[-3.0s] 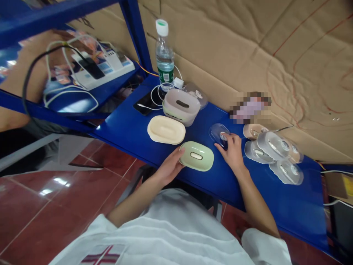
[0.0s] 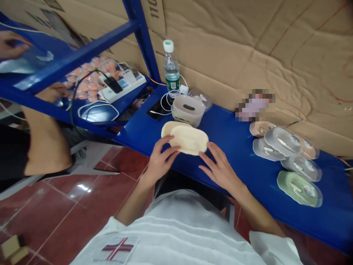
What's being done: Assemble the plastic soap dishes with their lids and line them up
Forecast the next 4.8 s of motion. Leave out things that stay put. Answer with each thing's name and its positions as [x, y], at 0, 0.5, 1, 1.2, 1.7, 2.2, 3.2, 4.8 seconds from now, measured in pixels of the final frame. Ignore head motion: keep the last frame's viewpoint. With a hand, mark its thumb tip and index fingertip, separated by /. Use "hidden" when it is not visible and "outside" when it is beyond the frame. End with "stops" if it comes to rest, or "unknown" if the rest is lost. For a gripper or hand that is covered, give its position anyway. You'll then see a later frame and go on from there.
grey soap dish with clear lid: [283, 141] [283, 141] [278, 136] [278, 131] [277, 127] stops
cream oval tray: [189, 140] [161, 144] [168, 139] [170, 140] [176, 148] [204, 150] [166, 143] hidden
grey soap dish: [189, 108] [189, 108] [189, 108] [189, 108] [186, 105] [205, 148] [162, 142] [216, 159]
clear oval lid: [201, 99] [201, 99] [201, 99] [201, 99] [201, 99] [201, 99] [199, 100] [219, 157]
left hand: [177, 151]/[180, 149] [122, 141]/[151, 131] [154, 137]/[159, 128] [155, 138]/[161, 129] [163, 147]/[167, 138] [190, 141]/[203, 142] [143, 142]/[154, 135] [206, 160]/[208, 155]
right hand: [202, 165]/[197, 153] [180, 152]/[170, 149] [266, 139]/[295, 130] [263, 134]/[285, 126] [189, 121]/[188, 108] [214, 166]/[206, 154] [200, 105]/[203, 96] [219, 175]/[211, 163]

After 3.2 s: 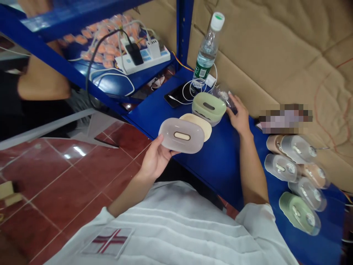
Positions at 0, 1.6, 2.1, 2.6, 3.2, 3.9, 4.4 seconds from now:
grey soap dish: [181, 136] [226, 169] [333, 185] [328, 180] [322, 173] stops
clear oval lid: [226, 98] [229, 168] [342, 192] [335, 183] [327, 173] stops
cream oval tray: [199, 125] [199, 125] [199, 125] [197, 132] [195, 133] [185, 124] [192, 123]
green soap dish: [209, 107] [209, 107] [209, 107] [209, 107] [209, 107] [215, 100] [192, 125]
left hand: [163, 132]/[173, 126] [224, 167]/[222, 160] [186, 143]/[187, 131] [189, 140]/[186, 125] [186, 142]/[178, 124] [172, 123]/[172, 115] [172, 115]/[180, 114]
right hand: [227, 104]/[231, 95] [230, 184]/[228, 171] [328, 194]/outside unknown

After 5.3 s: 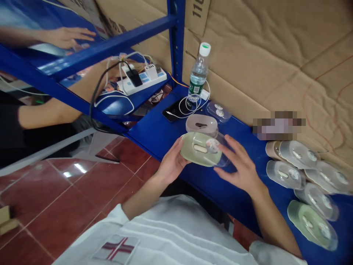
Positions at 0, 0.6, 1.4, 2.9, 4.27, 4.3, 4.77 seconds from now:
green soap dish: [200, 149] [215, 168] [298, 177] stops
clear oval lid: [211, 147] [219, 169] [306, 179] stops
cream oval tray: [198, 149] [198, 149] [198, 149] [196, 147] [223, 170] [224, 172] [223, 174]
grey soap dish: [201, 125] [201, 125] [201, 125] [196, 147] [221, 170] [221, 172] [221, 174]
clear oval lid: [218, 111] [218, 111] [218, 111] [218, 111] [226, 172] [227, 173] [225, 175]
left hand: [183, 139]/[189, 136] [203, 158]/[207, 154] [187, 157]/[184, 141] [181, 144]/[185, 133] [213, 163]/[217, 157] [214, 165]/[217, 158] [213, 167]/[218, 163]
right hand: [217, 164]/[221, 143] [218, 185]/[224, 171] [297, 190]/[311, 180] [207, 166]/[196, 156] [225, 195]/[240, 181] [226, 193]/[240, 181] [220, 190]/[230, 180]

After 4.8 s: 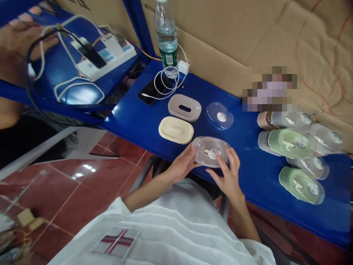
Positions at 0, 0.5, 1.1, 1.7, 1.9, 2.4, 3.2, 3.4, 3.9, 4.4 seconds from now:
grey soap dish: [210, 152] [203, 150] outside [337, 174] [325, 167] stops
clear oval lid: [213, 152] [207, 149] outside [346, 175] [332, 166] stops
cream oval tray: [176, 130] [176, 130] [176, 130] [188, 139] [186, 137] [169, 129] [174, 126] [184, 128] hidden hidden
grey soap dish: [185, 107] [185, 107] [185, 107] [185, 107] [185, 107] [184, 106] [176, 127] [186, 129] [216, 126] [221, 119]
clear oval lid: [220, 116] [220, 116] [220, 116] [220, 116] [220, 116] [220, 116] [218, 112] [204, 123] [222, 127] [226, 120]
left hand: [195, 145]/[203, 142] [190, 141]/[198, 141] [166, 138]/[167, 127] [181, 151]/[183, 143] [181, 148]/[181, 144] [165, 139]/[157, 131] [161, 123]/[166, 119] [168, 120]/[177, 119] [214, 112]/[218, 114] [215, 103]/[218, 107]
right hand: [208, 168]/[214, 156] [204, 164]/[206, 151] [333, 195]/outside unknown

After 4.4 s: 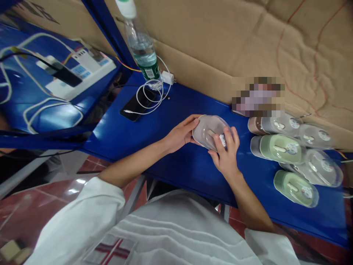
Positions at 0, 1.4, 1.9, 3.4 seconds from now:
grey soap dish: [210, 132] [209, 140] stops
left hand: [200, 120]/[205, 121] [207, 145]/[207, 127] [210, 142]/[208, 127] [198, 125]/[203, 126]
right hand: [208, 150]/[214, 137] [208, 148]/[215, 132] [209, 149]/[216, 131] [223, 142]/[212, 132]

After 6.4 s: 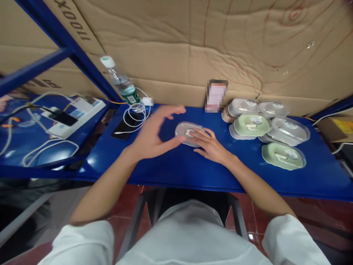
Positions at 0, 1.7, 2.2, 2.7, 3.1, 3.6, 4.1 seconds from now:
grey soap dish: [190, 135] [187, 140] [187, 140] [187, 140] [188, 142] [191, 136] [192, 134]
clear oval lid: [190, 132] [170, 115] stops

